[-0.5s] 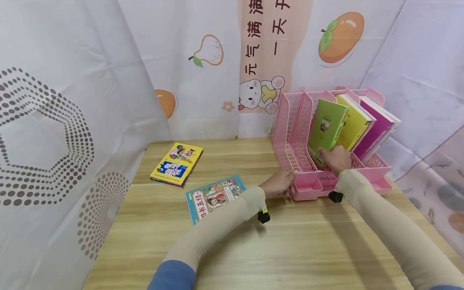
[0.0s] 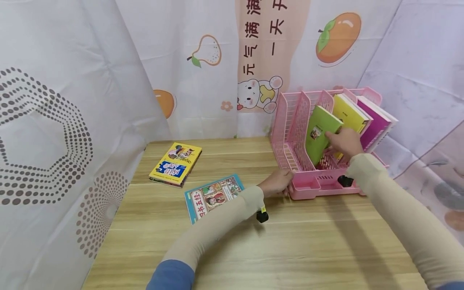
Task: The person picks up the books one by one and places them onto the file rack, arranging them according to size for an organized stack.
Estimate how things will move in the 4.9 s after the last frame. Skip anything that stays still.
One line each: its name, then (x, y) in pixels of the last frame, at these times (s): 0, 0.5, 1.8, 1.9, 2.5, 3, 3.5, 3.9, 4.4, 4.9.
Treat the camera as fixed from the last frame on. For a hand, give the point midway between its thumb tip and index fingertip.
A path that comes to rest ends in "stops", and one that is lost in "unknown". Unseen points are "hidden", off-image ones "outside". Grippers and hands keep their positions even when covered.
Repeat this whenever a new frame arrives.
left hand: (299, 178) (299, 178) (283, 162) (279, 163) (250, 165) (235, 170) (217, 177) (207, 183) (209, 187) (211, 187)
right hand: (333, 135) (335, 130) (310, 146) (306, 147) (282, 154) (262, 162) (245, 184) (236, 206) (237, 206) (240, 210)

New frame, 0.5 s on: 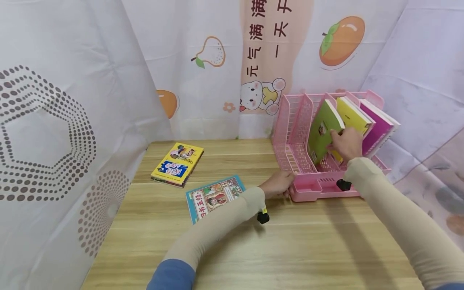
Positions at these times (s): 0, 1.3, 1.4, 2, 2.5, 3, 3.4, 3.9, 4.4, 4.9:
green book: (323, 130) (328, 143) stops
left hand: (301, 180) (285, 164) (281, 165) (253, 166) (237, 171) (219, 178) (209, 184) (211, 187) (213, 187) (216, 195)
right hand: (338, 133) (313, 148) (309, 148) (285, 156) (264, 164) (247, 185) (238, 207) (239, 207) (242, 211) (253, 199)

